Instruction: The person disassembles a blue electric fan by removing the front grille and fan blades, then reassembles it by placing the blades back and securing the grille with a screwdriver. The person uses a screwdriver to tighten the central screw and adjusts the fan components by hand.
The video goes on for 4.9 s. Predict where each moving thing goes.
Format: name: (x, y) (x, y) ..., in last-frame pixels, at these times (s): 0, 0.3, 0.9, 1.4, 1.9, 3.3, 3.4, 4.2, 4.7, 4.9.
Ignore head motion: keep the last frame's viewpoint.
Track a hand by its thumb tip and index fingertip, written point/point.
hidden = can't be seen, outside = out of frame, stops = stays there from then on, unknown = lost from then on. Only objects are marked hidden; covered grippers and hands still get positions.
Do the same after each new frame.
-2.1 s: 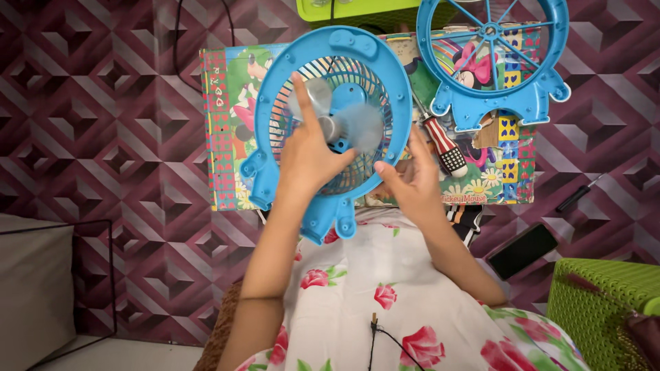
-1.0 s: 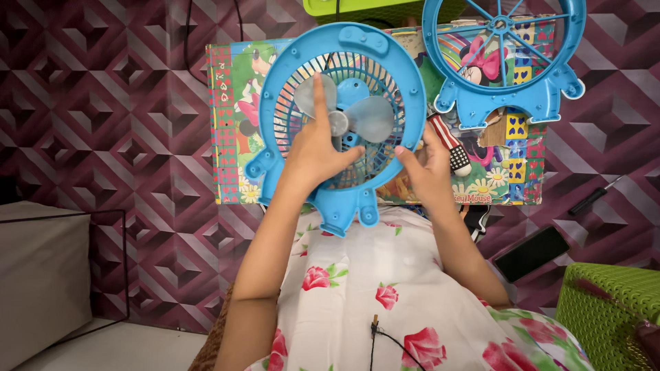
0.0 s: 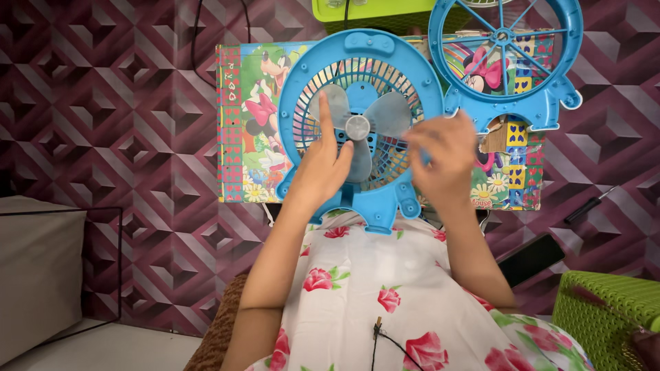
blue fan housing with blades: (360, 122) (364, 122) (367, 120) (361, 119) (362, 112) (353, 98) (353, 96) (353, 96) (361, 87) (361, 87)
left hand: (347, 145)/(315, 93) (342, 167)/(322, 102) (330, 160)/(320, 100) (296, 148)/(263, 103) (299, 151)/(274, 110) (282, 136)/(263, 105) (281, 135)/(263, 105) (281, 134)/(259, 100) (265, 84)/(260, 65) (271, 74)/(268, 57)
right hand: (407, 147)/(407, 134) (390, 162)/(377, 146) (396, 158)/(381, 143) (391, 154)/(376, 142) (378, 155)/(386, 136) (339, 160)/(301, 71) (338, 161)/(301, 71) (328, 158)/(301, 69) outside outside

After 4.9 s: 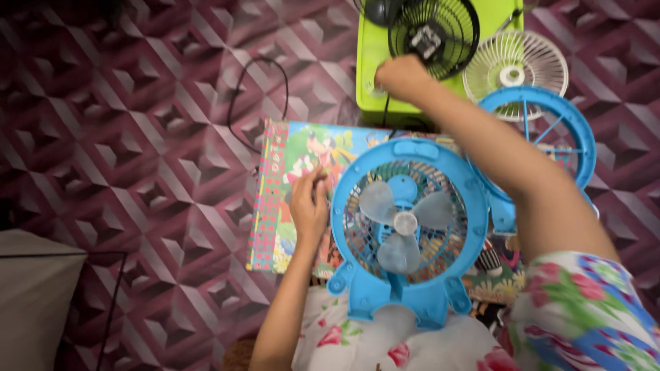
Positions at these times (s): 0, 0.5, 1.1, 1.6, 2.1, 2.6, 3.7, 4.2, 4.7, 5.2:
flag-pattern screwdriver: (488, 257) (488, 257) (488, 257) (488, 257) (488, 257) (523, 256) (533, 273) (527, 273) (523, 268) (500, 272)
small metal screw: hidden hidden hidden hidden (388, 244) (383, 231) (404, 241) (406, 248) (408, 252) (394, 256)
left hand: (321, 182)/(320, 168) (322, 179)/(323, 166) (330, 181)/(328, 169) (384, 260)/(384, 228) (385, 249)/(384, 242) (379, 238)/(380, 230) (396, 245)/(395, 238) (399, 251)/(400, 245) (401, 256)/(404, 250) (399, 261)/(399, 240)
right hand: (390, 83)/(382, 85) (382, 81)/(381, 81) (391, 82)/(388, 76) (412, 249)/(416, 241) (494, 222)/(500, 213) (520, 264)/(536, 244) (573, 292)/(590, 263) (570, 294)/(594, 260) (564, 284)/(580, 252) (535, 282)/(556, 255)

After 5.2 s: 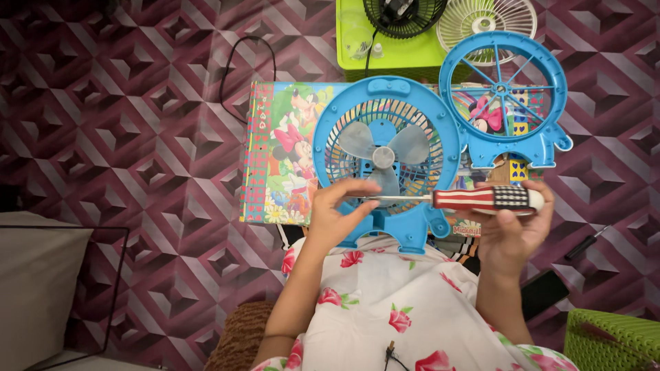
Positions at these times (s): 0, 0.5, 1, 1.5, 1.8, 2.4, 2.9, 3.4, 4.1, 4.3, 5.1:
flag-pattern screwdriver: (469, 199) (457, 165) (405, 150) (387, 151) (385, 150) (388, 144) (390, 143) (394, 146) (397, 139) (396, 143) (388, 147)
small metal screw: (370, 198) (369, 164) hidden hidden hidden hidden hidden hidden hidden hidden hidden
left hand: (375, 203)/(374, 181) (350, 178)/(333, 140) (349, 180)/(337, 142) (355, 186)/(345, 147) (357, 188)/(348, 149) (357, 189)/(349, 151) (357, 189)/(348, 151) (357, 190)/(350, 150) (347, 194)/(338, 154) stops
right hand: (505, 209)/(528, 184) (476, 175)/(516, 149) (414, 162)/(431, 119) (394, 167)/(397, 125) (387, 167)/(387, 127) (388, 162)/(389, 120) (385, 161)/(389, 122) (395, 164)/(394, 124) (407, 165)/(411, 123) (406, 172)/(409, 130) (398, 174)/(398, 134)

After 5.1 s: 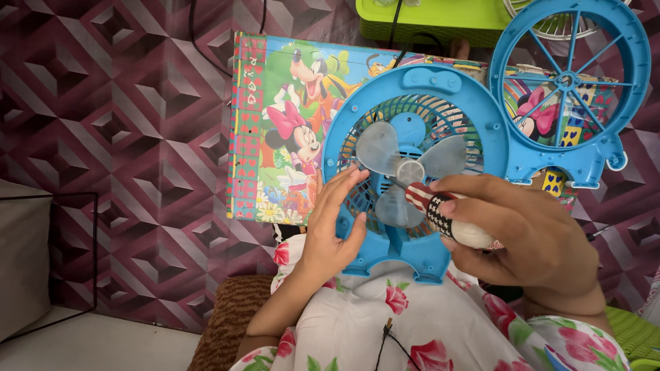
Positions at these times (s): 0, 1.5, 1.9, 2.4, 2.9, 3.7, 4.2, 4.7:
flag-pattern screwdriver: (432, 205) (425, 206) (418, 201) (405, 208) (442, 182) (515, 159) (505, 163) (500, 162)
left hand: (361, 215)/(357, 174) (374, 207)/(370, 159) (388, 192)/(380, 133) (377, 186)/(382, 131) (364, 190)/(367, 138) (366, 190)/(358, 132) (376, 182)/(351, 124) (376, 185)/(357, 130)
right hand: (437, 231)/(453, 198) (430, 231)/(440, 199) (413, 224)/(434, 185) (395, 227)/(403, 187) (441, 200)/(471, 161) (577, 168)/(564, 149) (575, 173)/(574, 151) (572, 167)/(575, 146)

